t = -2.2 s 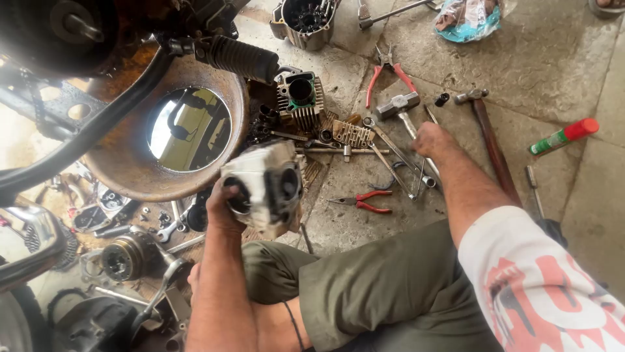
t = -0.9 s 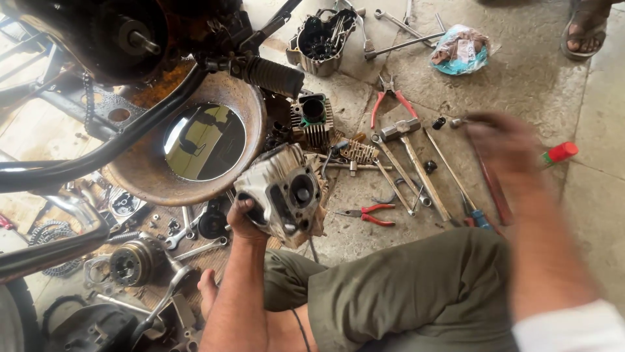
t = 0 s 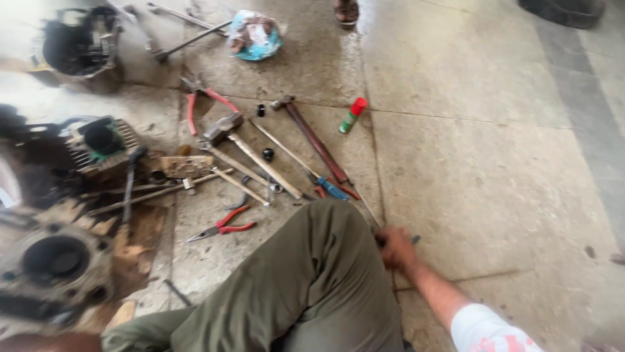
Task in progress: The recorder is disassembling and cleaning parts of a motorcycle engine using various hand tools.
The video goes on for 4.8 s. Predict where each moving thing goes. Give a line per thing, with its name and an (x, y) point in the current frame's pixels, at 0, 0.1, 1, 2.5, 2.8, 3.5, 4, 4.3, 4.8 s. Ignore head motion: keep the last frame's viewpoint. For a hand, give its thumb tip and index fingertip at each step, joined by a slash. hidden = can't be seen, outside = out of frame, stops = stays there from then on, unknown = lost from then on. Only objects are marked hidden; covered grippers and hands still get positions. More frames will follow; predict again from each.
silver finned cylinder head: (54, 264) (33, 278) (87, 242) (97, 250) (88, 253) (67, 257) (139, 240) (166, 241) (187, 235)
ball-peen hammer with brown wooden handle: (312, 140) (309, 147) (197, 153) (336, 243) stops
long steel socket: hidden hidden hidden hidden hidden hidden (125, 244) (136, 232) (151, 216)
dark grey rag: hidden hidden hidden hidden hidden (170, 204) (212, 190) (229, 214) (243, 222)
left hand: (243, 200)/(257, 173) (218, 207)/(233, 176) (96, 259)/(104, 223) (97, 259)/(103, 227) (91, 261)/(96, 228) (96, 254)/(90, 221) (153, 263)/(128, 231) (189, 262)/(165, 237) (208, 258)/(178, 241)
right hand: (370, 242)/(372, 235) (373, 200)/(376, 199) (355, 192)/(344, 172) (436, 230)/(441, 212) (476, 223)/(481, 210) (211, 204)/(203, 185) (227, 202)/(221, 203) (224, 199)/(223, 206) (221, 216)/(215, 214)

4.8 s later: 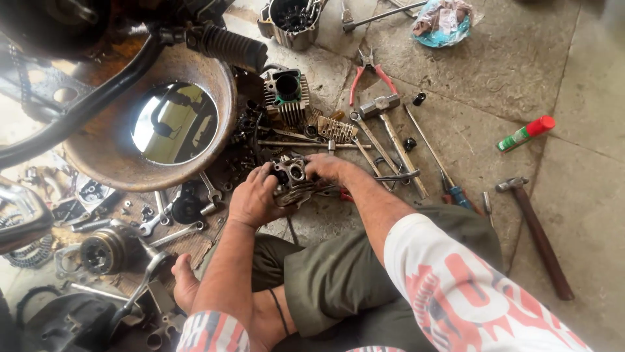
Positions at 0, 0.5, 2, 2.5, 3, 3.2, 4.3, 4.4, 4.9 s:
silver finned cylinder head: (293, 181) (297, 181) (258, 182) stops
heavy steel club hammer: (388, 125) (388, 125) (388, 125) (388, 125) (388, 125) (388, 125) (380, 110) (381, 108) (507, 33)
ball-peen hammer with brown wooden handle: (537, 235) (537, 235) (520, 232) (490, 164) (500, 200) (515, 246) (465, 189) stops
long steel socket: (262, 152) (273, 144) (304, 158) (305, 155) (306, 152) (303, 158) stops
left hand: (290, 208)/(272, 183) (276, 144)/(276, 143) (305, 167)/(304, 153) (308, 166)/(305, 151) (311, 161)/(303, 148) (319, 155)/(308, 157) (311, 150)/(306, 156) (311, 152)/(306, 158) (311, 152)/(303, 161)
right hand: (307, 175)/(300, 171) (313, 183)/(302, 161) (512, 233)/(524, 222) (475, 177)/(478, 159) (487, 191)/(493, 204) (507, 223)/(505, 234) (382, 129)/(385, 135) (384, 126)/(386, 130) (452, 39)/(457, 42)

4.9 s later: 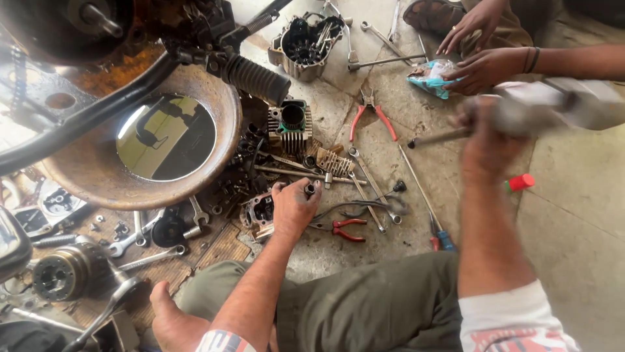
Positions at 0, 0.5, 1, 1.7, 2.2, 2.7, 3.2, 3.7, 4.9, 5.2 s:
heavy steel club hammer: (537, 110) (349, 164) (358, 155) (373, 165) (371, 160) (360, 160) (352, 170) (351, 170) (337, 171) (366, 158)
right hand: (476, 101)/(481, 104) (358, 184)/(359, 174) (360, 178)/(360, 178) (367, 178)/(367, 161) (362, 176)/(364, 162) (354, 178)/(351, 167) (345, 189)/(347, 171) (346, 187)/(351, 170) (339, 188)/(343, 169) (357, 172)/(358, 159)

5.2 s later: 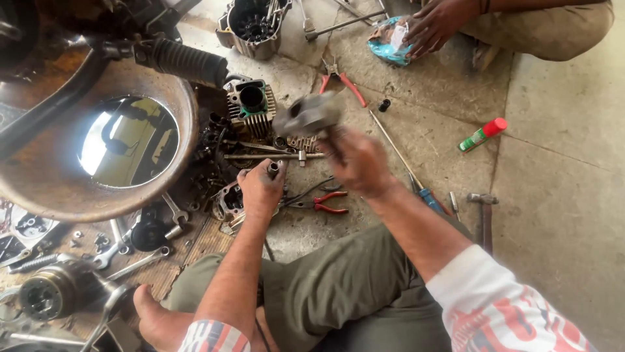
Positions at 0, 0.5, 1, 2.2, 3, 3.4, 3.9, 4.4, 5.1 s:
heavy steel club hammer: (311, 119) (303, 136) (292, 139) (298, 138) (315, 111) (290, 146) (336, 115) (350, 95) (335, 111)
long steel socket: (272, 169) (269, 174) (267, 176) (270, 166) (263, 174) (268, 176) (269, 177) (266, 172) (228, 164)
left hand: (283, 164)/(275, 168) (281, 167)/(272, 170) (278, 165)/(269, 166) (281, 167)/(269, 165) (273, 169)/(266, 173) (277, 172)/(269, 169) (279, 170)/(270, 177) (277, 168)/(270, 174) (246, 156)/(250, 164)
right hand: (319, 142)/(319, 129) (310, 158)/(311, 139) (305, 161)/(307, 137) (320, 154)/(317, 134) (323, 131)/(326, 127) (311, 161)/(315, 153) (324, 143)/(325, 143) (340, 114)/(344, 109) (339, 138)/(343, 123)

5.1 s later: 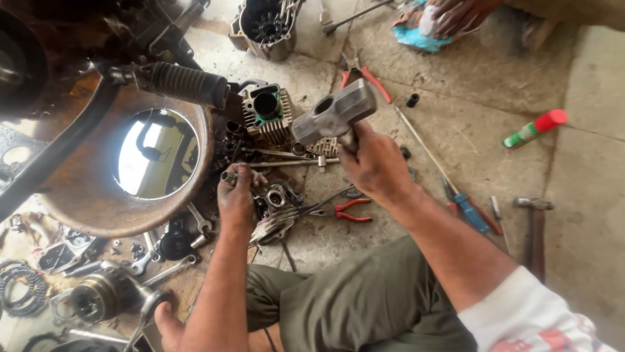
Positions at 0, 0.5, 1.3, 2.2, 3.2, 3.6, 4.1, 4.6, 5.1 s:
heavy steel club hammer: (335, 115) (344, 117) (346, 120) (337, 125) (330, 131) (328, 129) (319, 134) (295, 152) (429, 83)
long steel socket: (228, 177) (248, 176) (245, 175) (266, 179) (265, 179) (267, 178) (282, 187) stops
left hand: (246, 167)/(252, 175) (263, 177)/(265, 174) (257, 178)/(260, 173) (279, 182)/(279, 178) (278, 181)/(278, 177) (281, 182)/(279, 177) (298, 189)/(289, 181) (296, 187)/(286, 174) (297, 190)/(283, 183)
right hand: (341, 146)/(345, 128) (349, 145)/(354, 131) (353, 150)/(358, 132) (348, 156)/(353, 135) (343, 158)/(348, 144) (343, 155)/(347, 142) (335, 160)/(341, 146) (306, 170)/(313, 170) (392, 122)/(388, 123)

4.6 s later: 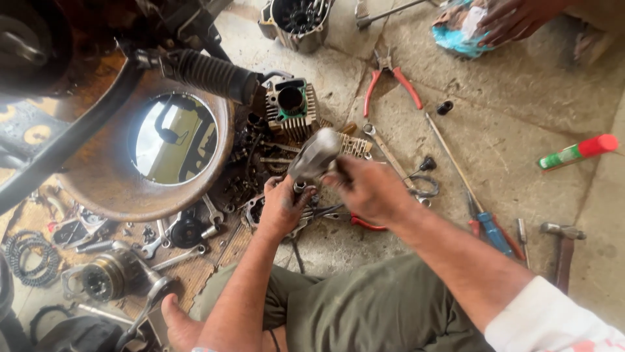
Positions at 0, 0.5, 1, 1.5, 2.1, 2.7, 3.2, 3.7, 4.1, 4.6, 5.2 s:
heavy steel club hammer: (316, 156) (485, 97) (443, 94) (393, 105) (420, 98) (440, 85) (400, 100) (372, 113) (312, 160) (311, 153) (305, 172)
long steel socket: (299, 188) (300, 188) (297, 189) (293, 189) (297, 186) (294, 187) (292, 187) (289, 187) (289, 190) (292, 184) (288, 194)
left hand: (313, 191)/(304, 176) (314, 194)/(300, 185) (310, 196)/(296, 185) (308, 195)/(293, 188) (309, 195)/(293, 184) (307, 196)/(291, 186) (305, 198)/(292, 186) (302, 195)/(291, 187) (299, 195)/(291, 185) (299, 195)/(287, 179) (300, 195)/(290, 185)
right hand: (328, 177)/(334, 176) (435, 138)/(428, 137) (416, 132)/(410, 125) (384, 138)/(381, 133) (391, 134)/(390, 129) (411, 125)/(411, 105) (381, 140)/(386, 132) (367, 144)/(370, 132) (334, 178)/(338, 167) (339, 178)/(339, 175) (346, 183)/(338, 166)

